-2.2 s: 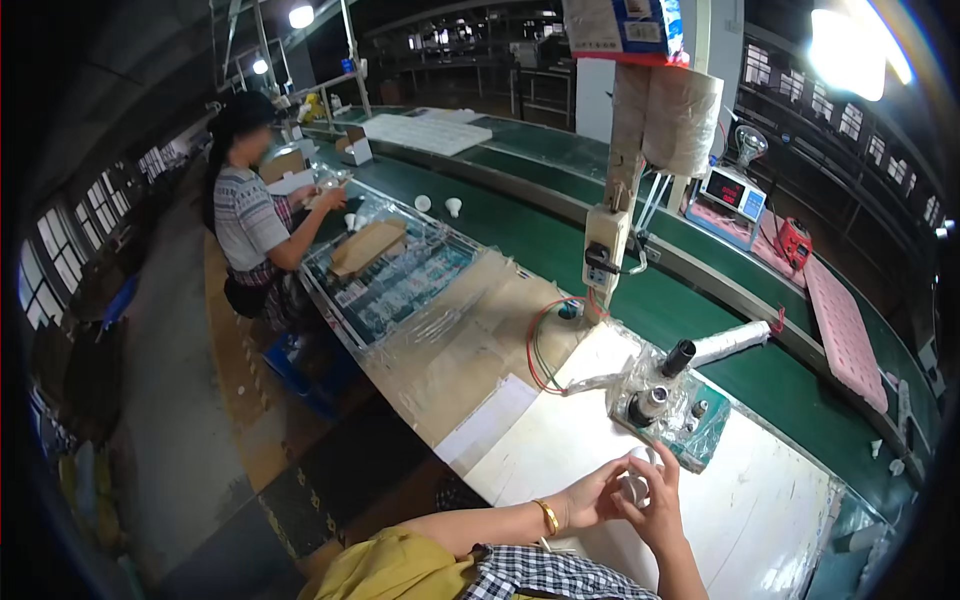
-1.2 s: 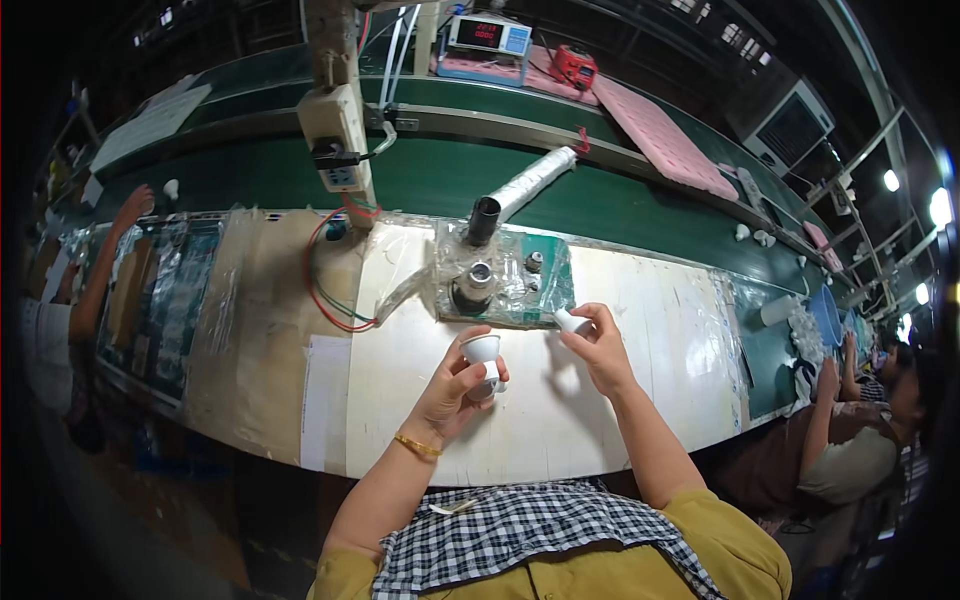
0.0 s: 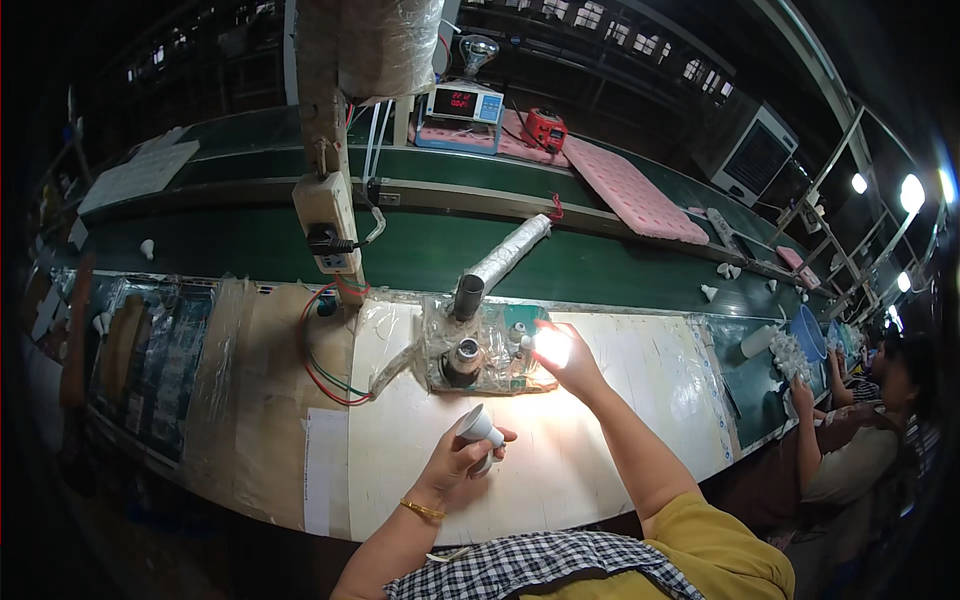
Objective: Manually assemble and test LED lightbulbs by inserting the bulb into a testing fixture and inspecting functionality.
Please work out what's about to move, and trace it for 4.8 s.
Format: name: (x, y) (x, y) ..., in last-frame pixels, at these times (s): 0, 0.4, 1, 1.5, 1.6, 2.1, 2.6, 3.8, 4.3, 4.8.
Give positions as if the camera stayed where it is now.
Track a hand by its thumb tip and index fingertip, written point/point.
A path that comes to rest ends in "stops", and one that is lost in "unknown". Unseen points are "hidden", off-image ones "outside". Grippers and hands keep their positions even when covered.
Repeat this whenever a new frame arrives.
white LED bulb: (550, 345) (528, 418) hidden hidden hidden (524, 436) hidden hidden (392, 362) (392, 362)
white LED bulb: (477, 426) (505, 412) (524, 351) (551, 349) (556, 351) (527, 407) (534, 349) (417, 275) (395, 298) (395, 298)
white LED bulb: (480, 462) (483, 446) (487, 422) (509, 424) (509, 423) (497, 414) (520, 348) (284, 335) (245, 437) (245, 437)
left hand: (491, 445)/(501, 431) (494, 433)/(488, 412) (497, 437)/(488, 395) (503, 442)/(502, 413) (502, 438)/(499, 414) (493, 429)/(492, 405) (499, 433)/(493, 404) (509, 428)/(507, 409) (503, 419)/(502, 402) (505, 423)/(502, 410)
right hand: (534, 355)/(539, 323) (525, 397)/(511, 376) (528, 342)/(545, 328) (526, 345)/(539, 336) (526, 345)/(540, 335) (513, 426)/(515, 394) (544, 357)/(548, 327) (489, 269)/(496, 246) (514, 257)/(513, 240) (613, 323)/(618, 311)

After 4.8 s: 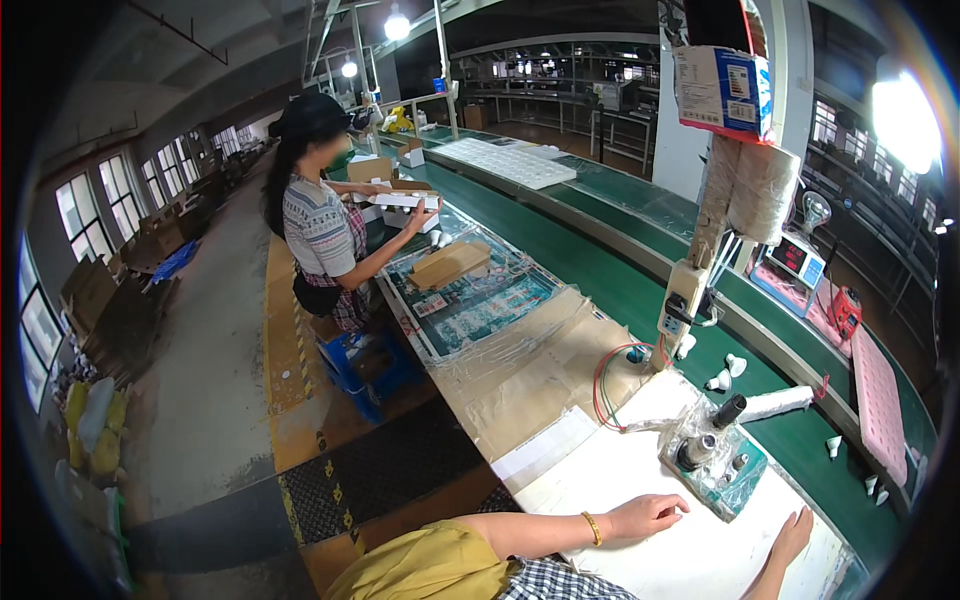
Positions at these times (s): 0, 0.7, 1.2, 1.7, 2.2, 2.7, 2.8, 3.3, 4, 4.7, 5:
white LED bulb: (834, 446) (834, 446) (834, 446) (834, 446) (834, 446) (834, 446) (834, 446) (834, 446) (885, 410) (810, 474) (770, 497)
white LED bulb: (882, 496) (882, 496) (882, 496) (882, 496) (882, 496) (882, 496) (882, 496) (882, 496) (882, 496) (908, 445) (801, 492)
left hand: (677, 519)/(683, 510) (673, 526)/(679, 519) (674, 526)/(679, 521) (674, 527)/(680, 521) (673, 528)/(678, 523) (671, 531)/(675, 525) (672, 534)/(677, 528) (662, 535)/(667, 533) (643, 533)/(643, 536) (639, 531)/(636, 531) (670, 510)/(675, 488)

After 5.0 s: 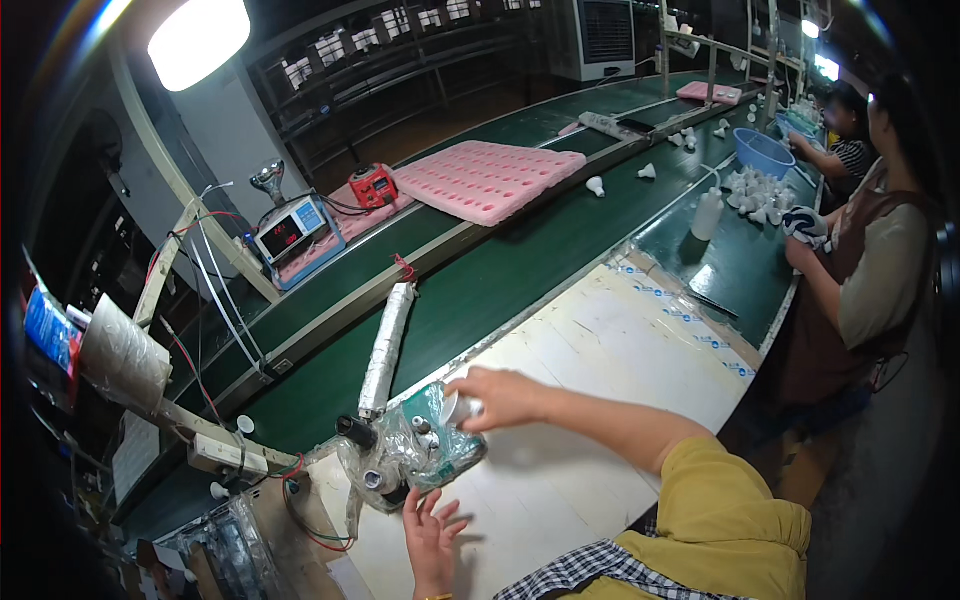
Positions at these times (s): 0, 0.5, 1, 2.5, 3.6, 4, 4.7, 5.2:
white LED bulb: (443, 438) (453, 542) (407, 562) (413, 553) (424, 526) (435, 512) stops
white LED bulb: hidden (436, 556) (389, 559) (412, 454) (452, 474) hidden hidden hidden
white LED bulb: (456, 408) (452, 518) (397, 551) (390, 546) (405, 469) (414, 442) (440, 424) (455, 492)
left hand: (445, 517)/(429, 495) (453, 519)/(465, 490) (420, 539)/(422, 501) (430, 533)/(429, 498) (441, 526)/(440, 492) (457, 516)/(461, 494) (450, 518)/(442, 500) (453, 518)/(437, 494)
right hand: (467, 425)/(450, 394) (493, 500)/(483, 472) (478, 488)/(466, 461) (453, 426)/(440, 410) (457, 441)/(457, 416) (450, 416)/(453, 389) (444, 423)/(451, 396) (454, 513)/(442, 480)

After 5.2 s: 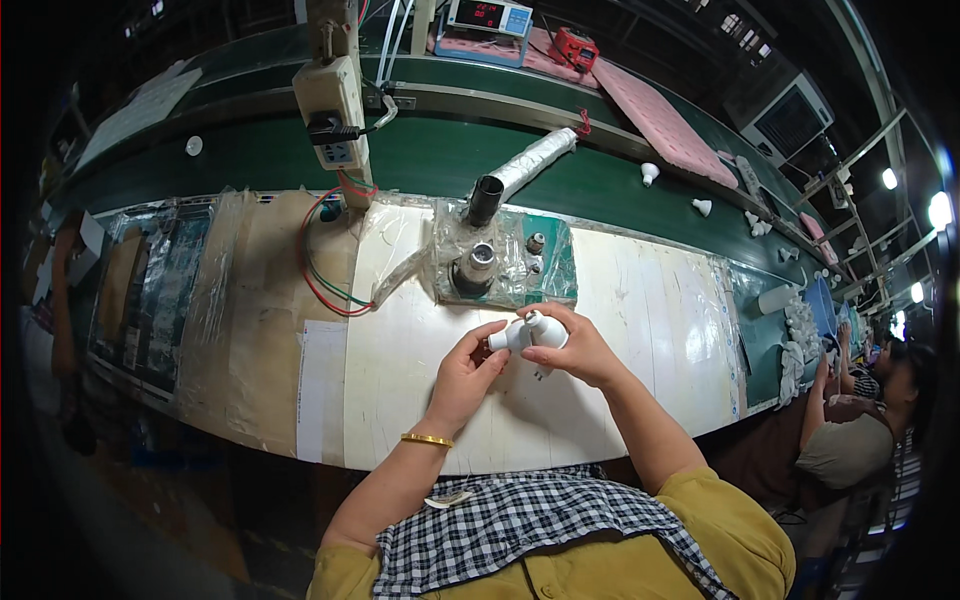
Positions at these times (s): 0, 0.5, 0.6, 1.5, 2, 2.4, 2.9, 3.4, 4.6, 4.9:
white LED bulb: (509, 337) (551, 258) (550, 257) (486, 163) (400, 186) (400, 186) (400, 186) hidden hidden hidden
white LED bulb: (546, 330) (576, 258) (575, 257) (493, 158) (409, 173) (409, 173) (409, 173) hidden hidden hidden
white LED bulb: (648, 174) (648, 174) (648, 174) (648, 174) (624, 150) (606, 184) (569, 252) (505, 360) (511, 346) (504, 337)
white LED bulb: (702, 206) (702, 206) (702, 206) (702, 206) (702, 206) (668, 190) (641, 231) (551, 274) (573, 255) (564, 273)
left hand: (505, 356)/(501, 323) (506, 355)/(498, 318) (506, 354)/(497, 318) (497, 366)/(490, 335) (479, 375)/(469, 352) (486, 367)/(489, 355) (505, 355)/(505, 330) (501, 357)/(511, 338) (497, 357)/(501, 340) (493, 349)/(491, 326)
right hand: (526, 350)/(525, 312) (557, 272)/(574, 244) (556, 271)/(573, 242) (486, 162)/(510, 147) (564, 154)/(567, 148) (654, 204)/(662, 191) (622, 243)/(625, 222) (540, 293)/(537, 257) (561, 285)/(545, 250) (558, 286)/(550, 263)

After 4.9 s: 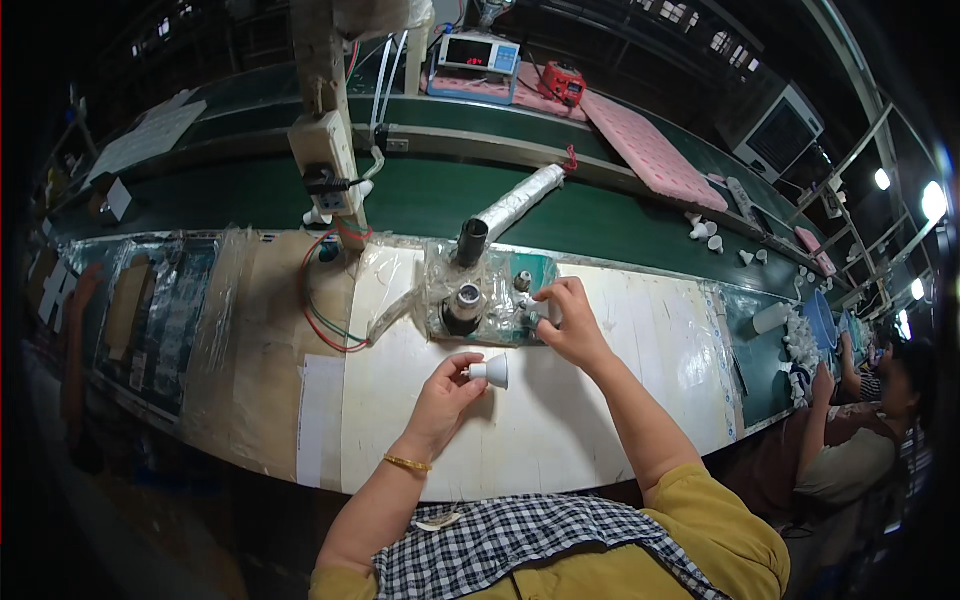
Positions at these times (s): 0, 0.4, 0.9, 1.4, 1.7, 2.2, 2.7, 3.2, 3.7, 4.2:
white LED bulb: (489, 371) (506, 353) (549, 304) (547, 307) (536, 277) (430, 217) (371, 188) stops
white LED bulb: (545, 309) (531, 384) hidden hidden hidden (456, 213) (414, 209) stops
white LED bulb: hidden hidden hidden hidden (680, 203) (680, 203) (661, 203) (614, 243) (542, 301) (447, 374)
white LED bulb: hidden hidden hidden hidden (702, 212) (702, 212) (702, 212) (644, 276) (568, 350) (489, 417)
white LED bulb: hidden hidden hidden hidden (686, 232) (686, 232) (689, 234) (692, 235) (700, 272) hidden
white LED bulb: hidden hidden hidden hidden (701, 229) (701, 229) (701, 229) (699, 216) (705, 242) (580, 349)
left hand: (483, 383)/(481, 360) (484, 384)/(483, 358) (483, 381)/(483, 353) (480, 385)/(480, 359) (480, 383)/(480, 356) (456, 383)/(458, 362) (430, 388)/(425, 362) (426, 385)/(419, 359) (452, 373)/(470, 353) (490, 374)/(521, 377)
right hand: (546, 321)/(537, 299) (516, 375)/(513, 337) (547, 318)/(543, 281) (549, 327)/(540, 288) (529, 292)/(537, 258) (451, 209)/(459, 185) (634, 219)/(647, 205) (671, 234)/(680, 223) (622, 277)/(621, 252) (536, 370)/(529, 343)

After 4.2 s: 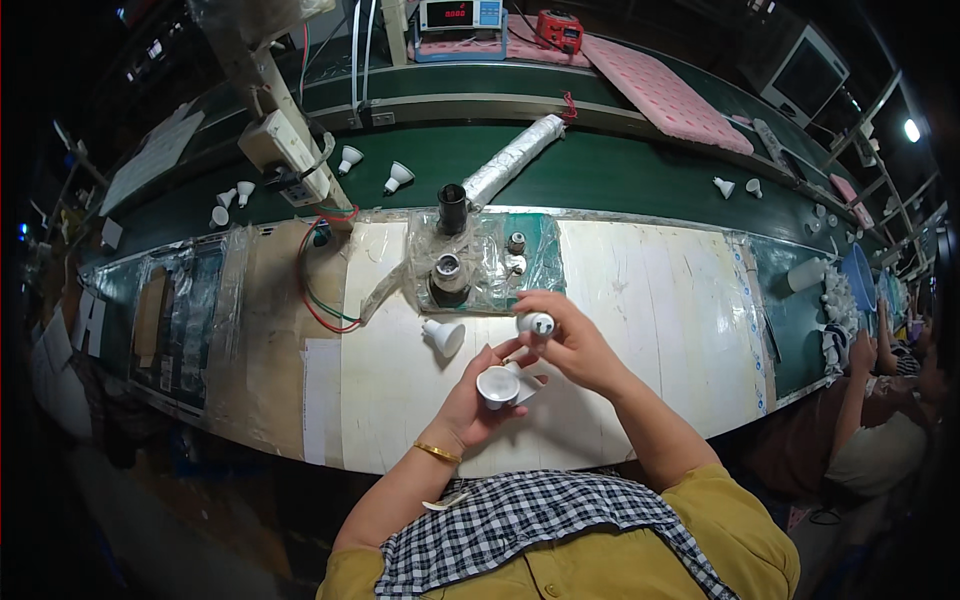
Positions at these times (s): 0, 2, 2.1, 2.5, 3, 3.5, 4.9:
white LED bulb: (444, 336) (444, 336) (444, 336) (456, 335) (500, 337) (489, 328) (536, 261)
white LED bulb: (499, 385) (422, 334) (422, 333) (453, 345) (492, 350) (472, 345) (488, 370)
white LED bulb: hidden (548, 317) (553, 312) (546, 322) (539, 334) (531, 346) hidden
white LED bulb: (535, 325) (521, 280) (528, 275) (531, 258) (544, 263) (511, 308) (556, 260)
left hand: (481, 345)/(519, 346) (439, 343)/(439, 320) (425, 341)/(423, 318) (430, 351)/(441, 324) (486, 361)/(486, 332) (479, 353)/(476, 322) (484, 378)/(489, 355)
right hand: (526, 340)/(517, 311) (534, 285)/(538, 272) (542, 270)/(548, 264) (529, 265)/(545, 241) (534, 274)/(539, 244) (515, 322)/(516, 294) (543, 278)/(554, 248)

